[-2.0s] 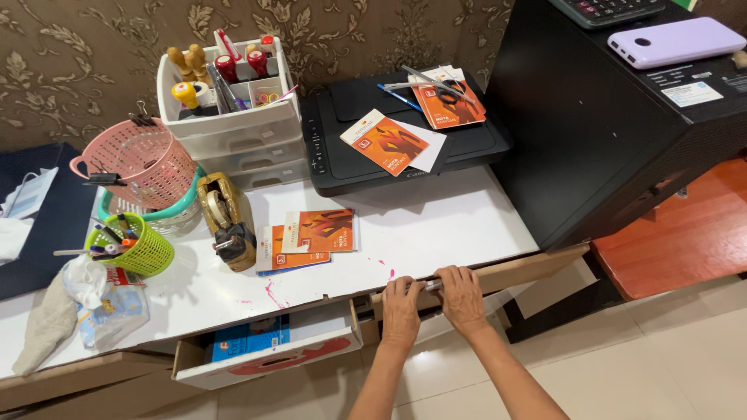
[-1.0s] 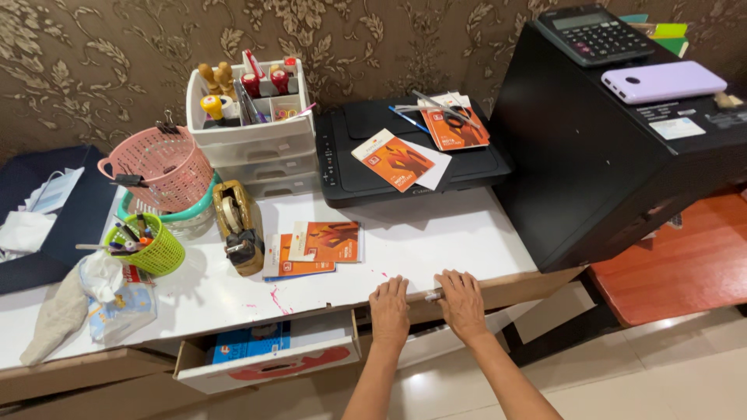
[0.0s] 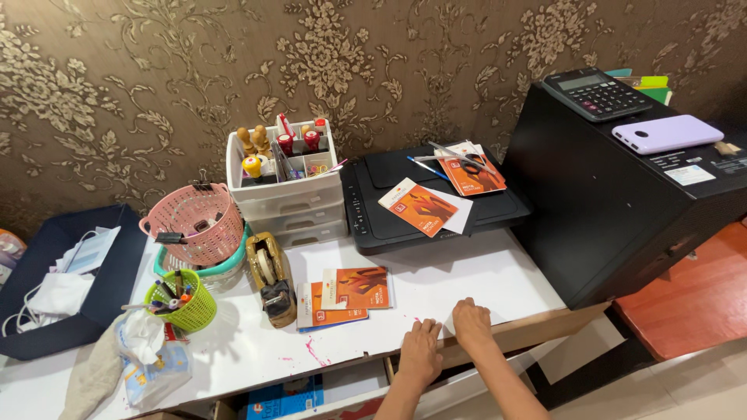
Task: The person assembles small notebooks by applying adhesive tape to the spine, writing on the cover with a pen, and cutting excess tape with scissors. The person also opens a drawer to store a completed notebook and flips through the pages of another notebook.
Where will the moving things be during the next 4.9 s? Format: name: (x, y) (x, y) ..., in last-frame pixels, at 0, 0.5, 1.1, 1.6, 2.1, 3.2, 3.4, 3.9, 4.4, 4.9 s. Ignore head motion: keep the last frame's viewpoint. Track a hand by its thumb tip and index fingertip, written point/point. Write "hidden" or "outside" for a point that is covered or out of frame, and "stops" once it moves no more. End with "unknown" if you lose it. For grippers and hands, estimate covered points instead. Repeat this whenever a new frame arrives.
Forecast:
narrow white adhesive strips: (432, 157) (432, 157) (432, 157) (433, 159) (402, 168) (409, 191) (411, 192) (410, 185) (400, 187) (359, 265)
left hand: (439, 358)/(439, 324) (443, 342)/(439, 325) (426, 196)/(429, 196) (418, 189)/(422, 187) (424, 184)/(422, 176) (413, 190)/(414, 180) (414, 191)/(414, 179) (416, 190)/(415, 180) (386, 208)/(388, 203) (339, 294)/(342, 287)
right hand: (463, 320)/(463, 312) (468, 321)/(465, 314) (487, 170)/(492, 157) (485, 160)/(487, 155) (430, 187)/(431, 175) (419, 183)/(416, 171) (418, 185)/(418, 167) (419, 181)/(420, 179) (399, 200)/(401, 197) (358, 282)/(360, 283)

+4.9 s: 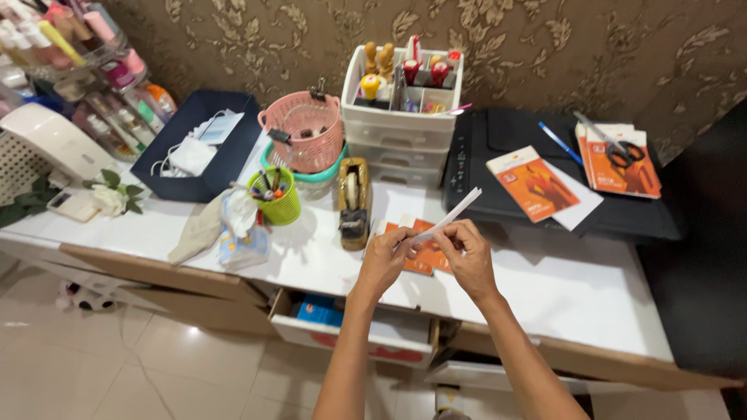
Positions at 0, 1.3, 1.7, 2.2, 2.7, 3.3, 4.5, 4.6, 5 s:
narrow white adhesive strips: (444, 220) (360, 271) (405, 271) (474, 226) (543, 168) (536, 148) (519, 151) (520, 156) (531, 155)
left hand: (413, 240)/(419, 234) (337, 289)/(346, 284) (366, 289)/(376, 279) (445, 231)/(448, 214) (504, 176)/(509, 167) (503, 147)/(508, 145) (486, 151)/(488, 141) (489, 150)/(492, 136) (521, 164)/(528, 154)
right hand: (437, 237)/(438, 238) (398, 348)/(380, 330) (435, 266)/(430, 260) (502, 221)/(506, 208) (569, 157)/(567, 163) (563, 154)/(559, 148) (542, 150)/(543, 150) (540, 153)/(537, 153) (533, 162)/(538, 159)

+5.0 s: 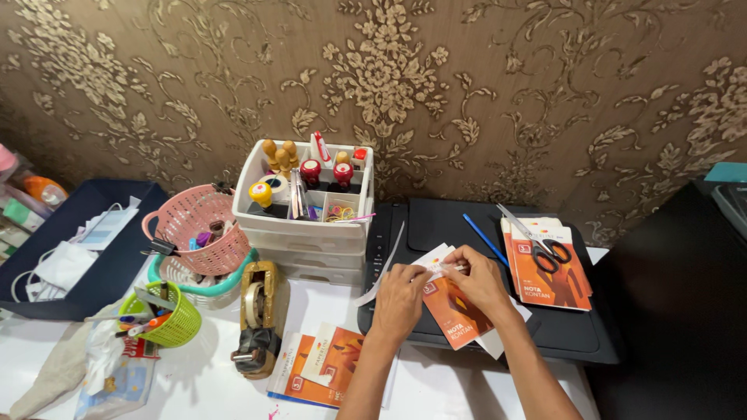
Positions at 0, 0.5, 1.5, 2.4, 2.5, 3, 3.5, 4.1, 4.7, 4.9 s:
blue pen: (486, 239) (483, 234) (497, 262) (499, 278) (516, 269) (496, 271) (503, 269) (489, 267) (489, 269) (507, 267)
right hand: (443, 271)/(450, 264) (462, 257)/(467, 248) (473, 257)/(481, 251) (471, 251)/(466, 241) (489, 246)/(476, 244) (453, 262)/(454, 257) (457, 258)/(458, 254) (449, 260)/(452, 258) (451, 262)/(455, 259) (462, 256)/(462, 252)

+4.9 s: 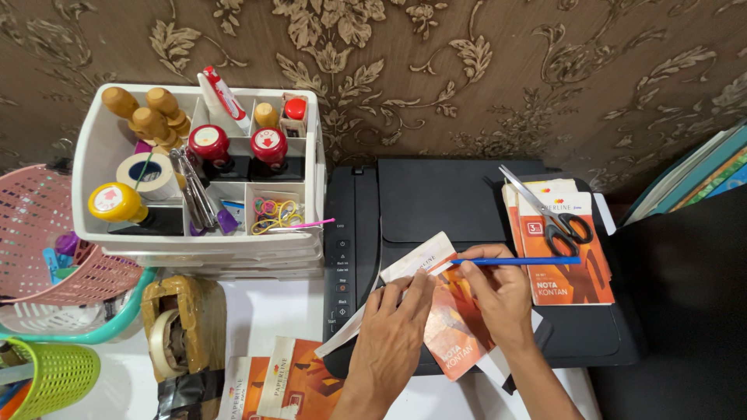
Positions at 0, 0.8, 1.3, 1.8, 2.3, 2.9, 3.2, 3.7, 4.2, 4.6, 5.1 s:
blue pen: (516, 261) (493, 263) (493, 264) (494, 262) (494, 263) (498, 263) (495, 262) (496, 263) (510, 258) (511, 288) (516, 275)
right hand: (466, 264)/(465, 258) (447, 271)/(452, 267) (448, 270)/(453, 269) (449, 269)/(456, 268) (450, 268)/(457, 267) (453, 266)/(456, 266) (451, 266)/(454, 265) (452, 265)/(457, 266) (461, 264)/(460, 260) (459, 272)/(456, 263) (465, 266)/(464, 259)

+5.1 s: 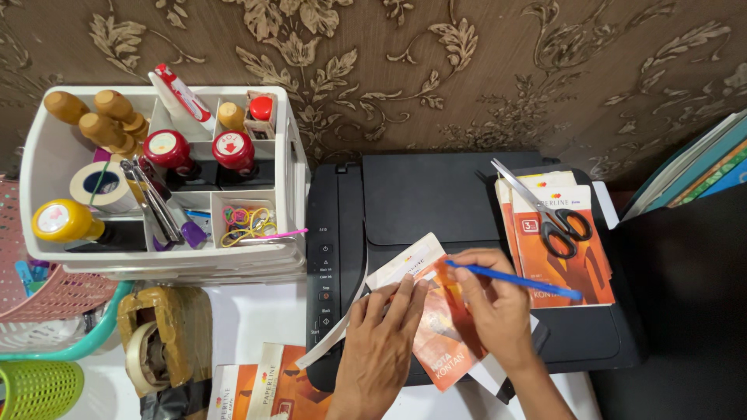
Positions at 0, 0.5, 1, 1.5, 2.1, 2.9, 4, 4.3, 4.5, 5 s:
blue pen: (514, 280) (494, 276) (490, 276) (490, 274) (493, 270) (497, 269) (504, 267) (463, 227) (463, 235) (465, 234)
narrow white adhesive strips: (420, 276) (423, 276) (423, 276) (423, 276) (423, 277) (425, 277) (426, 283) (422, 296) (414, 294) (399, 338)
left hand: (407, 330)/(417, 281) (407, 330)/(417, 280) (407, 328)/(417, 281) (408, 326)/(418, 280) (407, 326)/(419, 280) (407, 326)/(419, 281) (408, 330)/(421, 285) (404, 337)/(424, 292) (395, 343)/(419, 294) (411, 342)/(402, 325)
right hand: (460, 271)/(458, 263) (444, 279)/(448, 273) (441, 278)/(446, 274) (442, 277)/(448, 274) (446, 275)/(451, 273) (451, 272)/(454, 270) (458, 271)/(460, 270) (474, 279)/(483, 266) (481, 290)/(497, 274) (572, 237)/(596, 229)

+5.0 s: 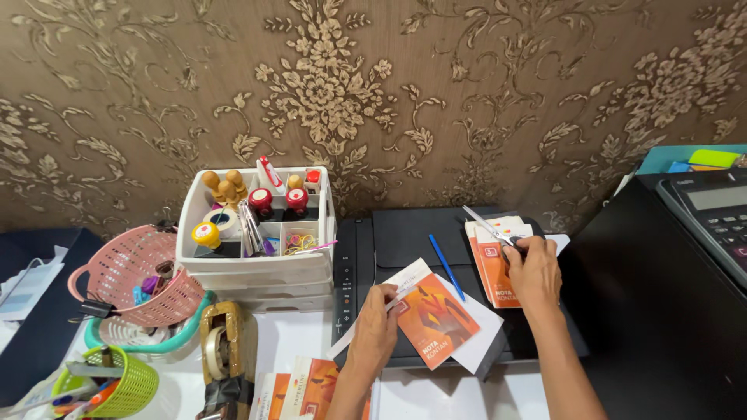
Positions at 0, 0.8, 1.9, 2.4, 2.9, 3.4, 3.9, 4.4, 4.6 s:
black-handled scissors: (504, 239) (467, 242) (435, 298) (432, 297) (430, 293) (425, 288) (423, 284) (423, 282) (434, 261)
narrow white adhesive strips: (391, 302) (388, 277) (394, 260) (398, 257) (396, 254) (394, 249) (391, 251) (375, 258) (363, 257)
left hand: (398, 305)/(392, 294) (393, 275)/(395, 271) (393, 252)/(398, 259) (398, 254)/(401, 258) (398, 252)/(400, 255) (394, 247)/(395, 251) (393, 249)/(394, 255) (392, 249)/(389, 254) (388, 253)/(387, 256)
right hand: (507, 249)/(523, 244) (473, 265)/(474, 264) (433, 317)/(450, 326) (428, 312)/(452, 323) (427, 306)/(443, 320) (423, 296)/(440, 314) (420, 289)/(437, 308) (419, 283)/(436, 302) (431, 280)/(452, 291)

